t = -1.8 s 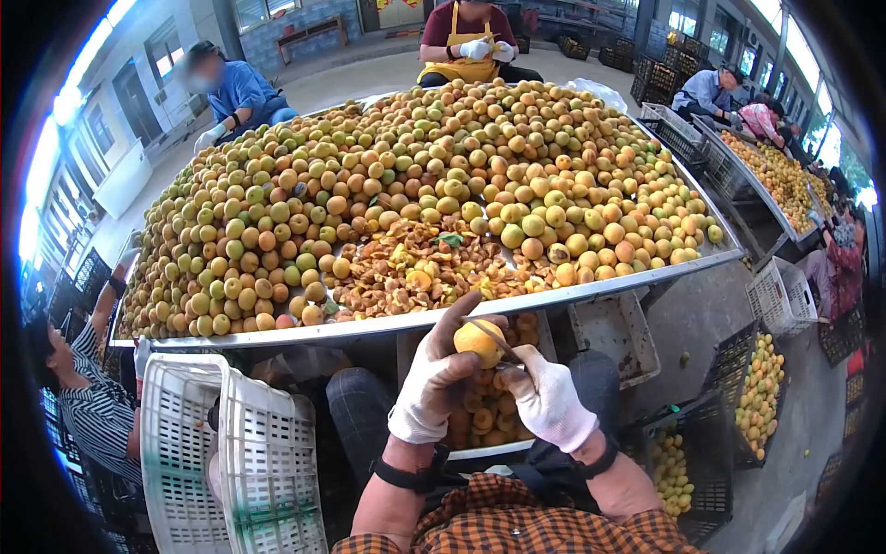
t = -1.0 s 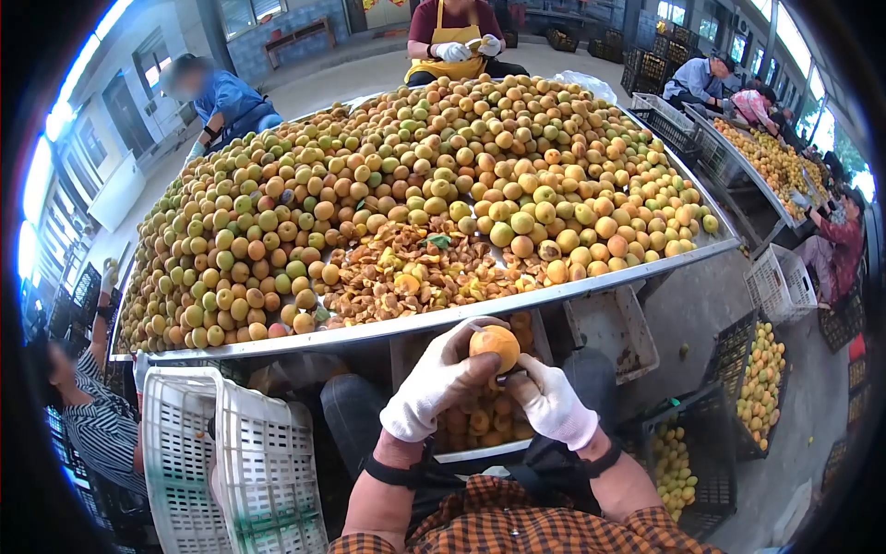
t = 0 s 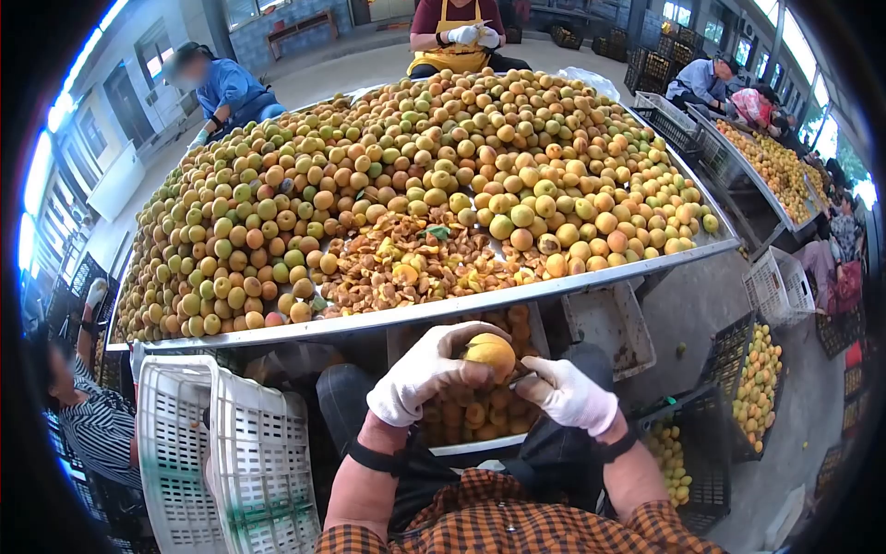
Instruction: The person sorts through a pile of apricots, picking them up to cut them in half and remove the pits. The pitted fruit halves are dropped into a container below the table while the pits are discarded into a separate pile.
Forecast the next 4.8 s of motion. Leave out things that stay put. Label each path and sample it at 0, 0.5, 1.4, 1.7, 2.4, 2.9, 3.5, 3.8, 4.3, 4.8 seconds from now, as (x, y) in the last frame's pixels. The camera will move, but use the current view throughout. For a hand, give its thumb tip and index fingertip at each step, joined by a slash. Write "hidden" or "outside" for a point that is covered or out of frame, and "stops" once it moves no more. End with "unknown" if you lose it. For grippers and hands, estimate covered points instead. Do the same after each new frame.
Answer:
curved knife with red handle: (521, 373) (606, 274) (541, 272) (533, 264) (541, 283) (568, 278) (518, 260) (499, 261) (531, 323) (573, 327)
yellow-orange apricot: (489, 357) (495, 362) (458, 312) (459, 315) (481, 330) (483, 333) (480, 273) (469, 276) (501, 328) hidden
left hand: (496, 381)/(510, 341) (468, 346)/(503, 338) (433, 294)/(460, 299) (433, 300)/(465, 303) (467, 324)/(492, 317) (462, 320)/(486, 319) (471, 291)/(468, 278) (459, 276)/(458, 280) (405, 260)/(396, 239) (529, 238)/(522, 235)
right hand: (518, 387)/(513, 376) (622, 263)/(564, 253) (515, 269)/(501, 273) (504, 255)/(505, 251) (506, 265)/(505, 267) (555, 250)/(544, 272) (484, 269)/(487, 268) (471, 271)/(479, 267) (508, 325)/(512, 318) (547, 331)/(547, 322)

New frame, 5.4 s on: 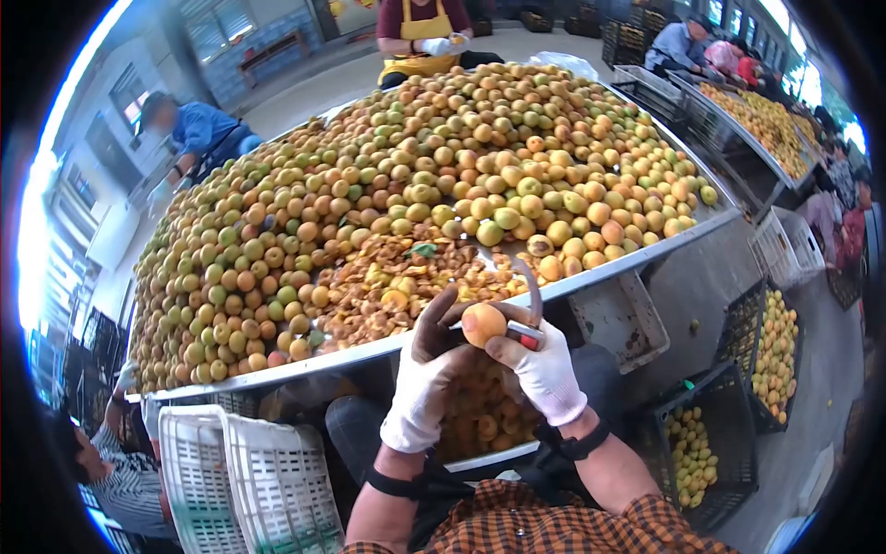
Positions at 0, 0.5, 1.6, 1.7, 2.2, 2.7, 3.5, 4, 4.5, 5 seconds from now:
curved knife with red handle: (530, 328) (474, 345) (448, 390) (460, 393) (469, 405) (482, 405) (493, 319) (489, 293) (526, 276) (518, 298)
blushed orange apricot: (483, 324) (393, 357) (414, 371) (416, 377) (435, 398) (449, 402) (446, 404) (453, 385) (439, 341) (467, 352)
left hand: (478, 351)/(468, 302) (378, 373)/(414, 334) (385, 383)/(426, 348) (397, 386)/(424, 349) (434, 418)/(454, 366) (451, 429)/(462, 377) (417, 390)/(457, 377) (435, 374)/(460, 361) (414, 336)/(446, 331) (446, 352)/(472, 343)
right hand: (487, 345)/(489, 311) (445, 377)/(448, 351) (446, 403)/(450, 384) (452, 408)/(455, 388) (462, 420)/(457, 403) (482, 423)/(474, 406) (487, 312)/(445, 304) (481, 294)/(446, 304) (501, 266)/(488, 269) (461, 297)/(471, 284)

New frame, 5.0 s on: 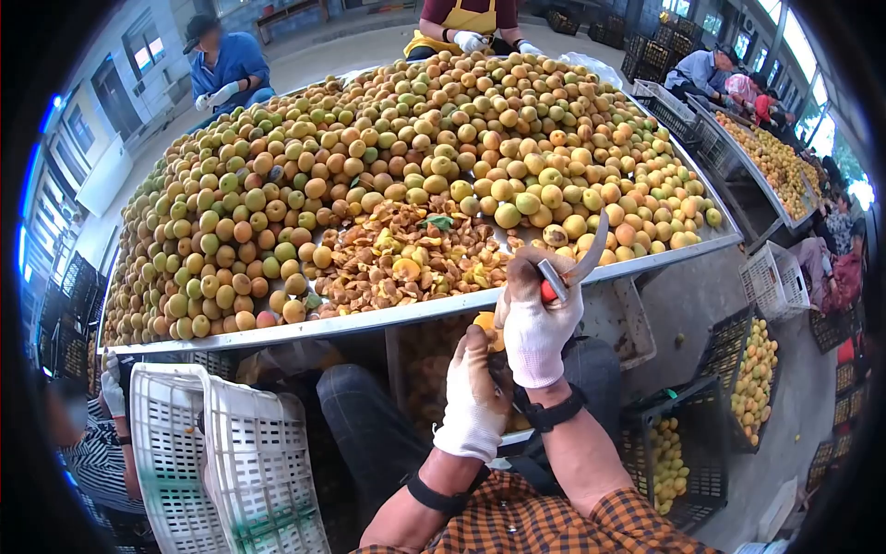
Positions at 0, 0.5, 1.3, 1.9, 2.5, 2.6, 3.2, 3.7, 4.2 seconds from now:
curved knife with red handle: (565, 277) (576, 267) (525, 272) (554, 263) (546, 288) (558, 287) (577, 295) (538, 285) (513, 347)
blushed orange apricot: (487, 330) (491, 340) (497, 281) (515, 265) (507, 309) hidden hidden hidden hidden
yellow apricot: hidden hidden hidden hidden hidden hidden hidden (491, 256) (455, 323)
left hand: (468, 327)/(492, 321) (462, 329)/(493, 332) (487, 292)/(486, 293) (504, 270)/(498, 272) (429, 275)/(420, 237) (415, 289)/(417, 246) (519, 181)/(497, 179) (475, 257)/(489, 233) (437, 337)/(456, 287)
right hand: (508, 268)/(517, 257) (545, 249)/(542, 266) (497, 276)/(506, 271) (523, 261)/(528, 261) (526, 293)/(524, 288) (532, 295)/(530, 287) (549, 299)/(548, 294) (532, 300)/(528, 282) (500, 365)/(494, 330)

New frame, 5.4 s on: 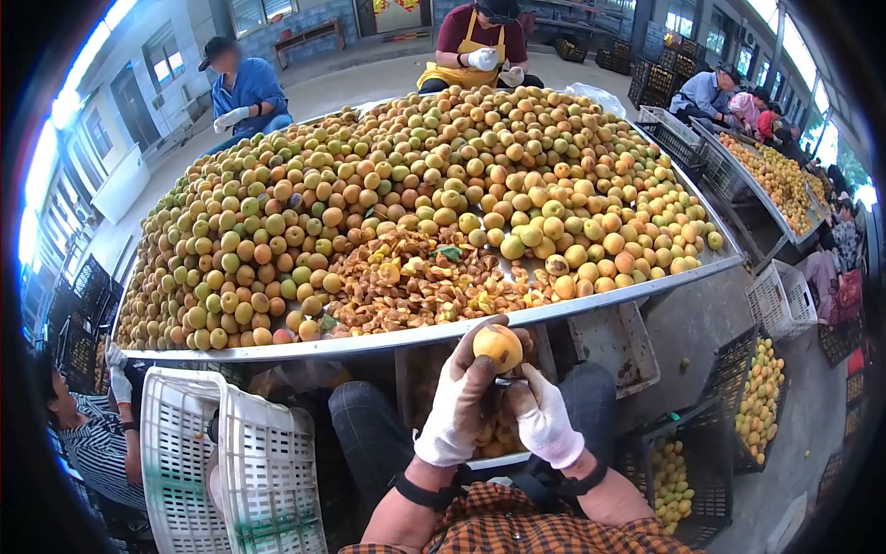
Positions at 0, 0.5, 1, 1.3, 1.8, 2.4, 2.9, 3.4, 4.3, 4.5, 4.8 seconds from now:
curved knife with red handle: (509, 381) (517, 387) (519, 396) (531, 403) (604, 298) (566, 293) (566, 287) (567, 293) (497, 334) (544, 331) (562, 350)
yellow apricot: (497, 348) (503, 361) (497, 371) (493, 389) (506, 380) (494, 358) (483, 338) (494, 359) (486, 325) (510, 342) hidden
left hand: (485, 361)/(500, 319) (500, 379)/(516, 334) (493, 385)/(515, 346) (507, 402)/(514, 368) (485, 363)/(518, 357) (479, 342)/(498, 331) (458, 325)/(488, 324) (467, 343)/(494, 343) (479, 337)/(480, 339) (447, 307)/(444, 292) (477, 269)/(472, 245)
right hand: (509, 386)/(504, 371) (518, 393)/(500, 372) (519, 401)/(503, 384) (529, 408)/(521, 399) (615, 290)/(564, 277) (542, 278)/(518, 284) (541, 267)/(525, 266) (554, 273)/(533, 279) (488, 329)/(501, 328) (512, 341)/(514, 337) (535, 358)/(536, 349)

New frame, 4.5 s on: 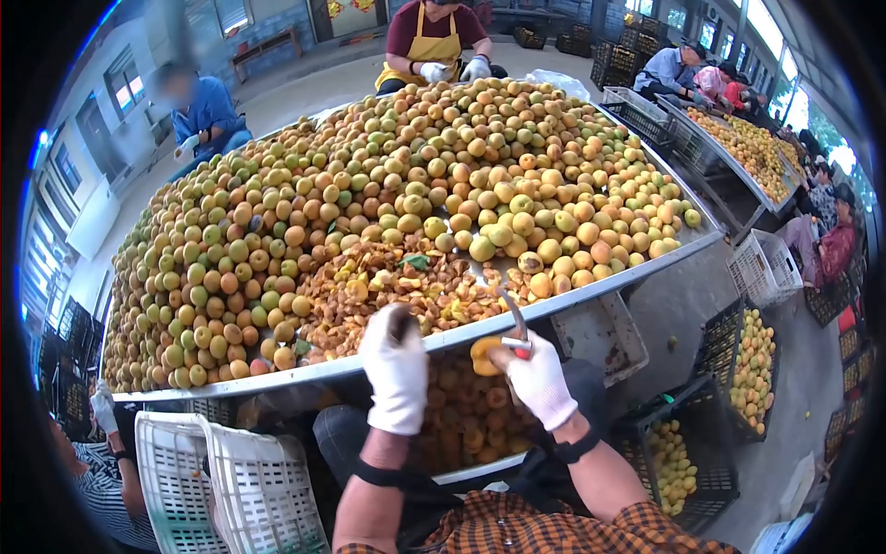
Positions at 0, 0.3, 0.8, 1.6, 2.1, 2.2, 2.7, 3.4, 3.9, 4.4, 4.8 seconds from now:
curved knife with red handle: (522, 339) (544, 354) (556, 353) (517, 389) (496, 406) (480, 386) (495, 402) (487, 400) (490, 399) (451, 386) (494, 406)
pair of green apricots: (485, 248) (485, 248) (485, 243) (583, 274) (652, 298) (699, 327) hidden hidden hidden hidden hidden
handful of yellow-green apricots: hidden hidden hidden hidden hidden hidden (575, 214) (572, 230) (571, 240) (714, 338) hidden
left hand: (417, 325)/(412, 310) (445, 278)/(438, 253) (488, 256)/(479, 235) (502, 261)/(493, 250) (663, 307)/(652, 302) (710, 337)/(699, 332) (578, 224)/(577, 202) (522, 217)/(524, 195) (575, 232)/(572, 220) (724, 323)/(715, 325) (609, 242)/(606, 241)
right hand: (489, 354)/(491, 348) (516, 366)/(516, 356) (531, 365)/(528, 356) (498, 401)/(495, 394) (491, 417)/(486, 413) (481, 422)/(472, 420) (489, 415)/(485, 408) (482, 414)/(479, 405) (485, 409)/(483, 403) (465, 428)/(459, 418) (490, 416)/(488, 409)

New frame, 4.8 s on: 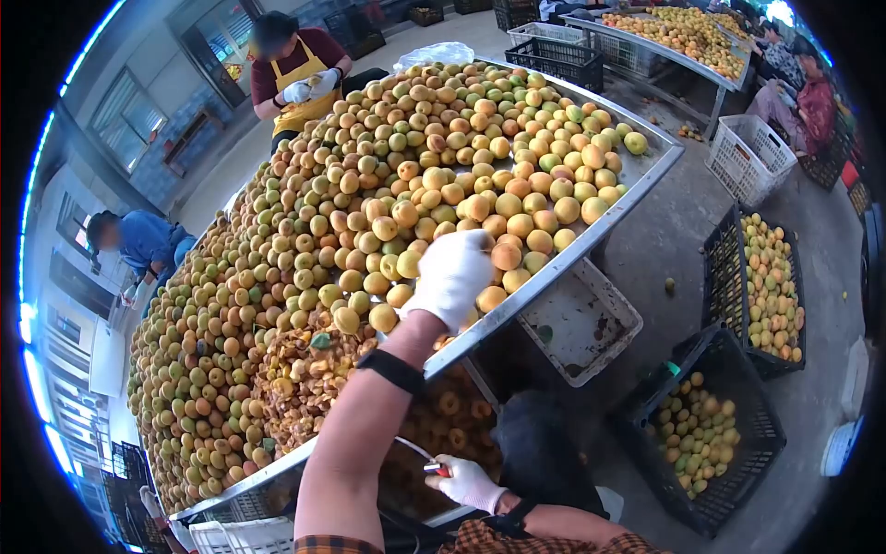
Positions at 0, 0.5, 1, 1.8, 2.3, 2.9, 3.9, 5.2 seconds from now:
curved knife with red handle: (433, 464) (428, 462) (426, 466) (439, 461) (442, 459) (446, 453) (447, 456) (358, 445)
greenish-yellow apricot: hidden hidden hidden hidden hidden (548, 197) (744, 359) hidden
golden apricot: hidden hidden hidden hidden hidden hidden (764, 359) (336, 477)
left hand: (490, 255)/(490, 251) (474, 246)/(464, 237) (535, 259)/(530, 256) (651, 248)/(654, 233) (548, 248)/(568, 239) (547, 199)/(537, 193) (764, 376)/(755, 342) (316, 493)/(341, 448)
right hand: (427, 478)/(431, 466) (423, 476)/(427, 467) (423, 474)/(428, 464) (436, 471)/(437, 464) (440, 472)/(439, 463) (443, 470)/(440, 459) (445, 472)/(447, 463) (347, 485)/(350, 443)

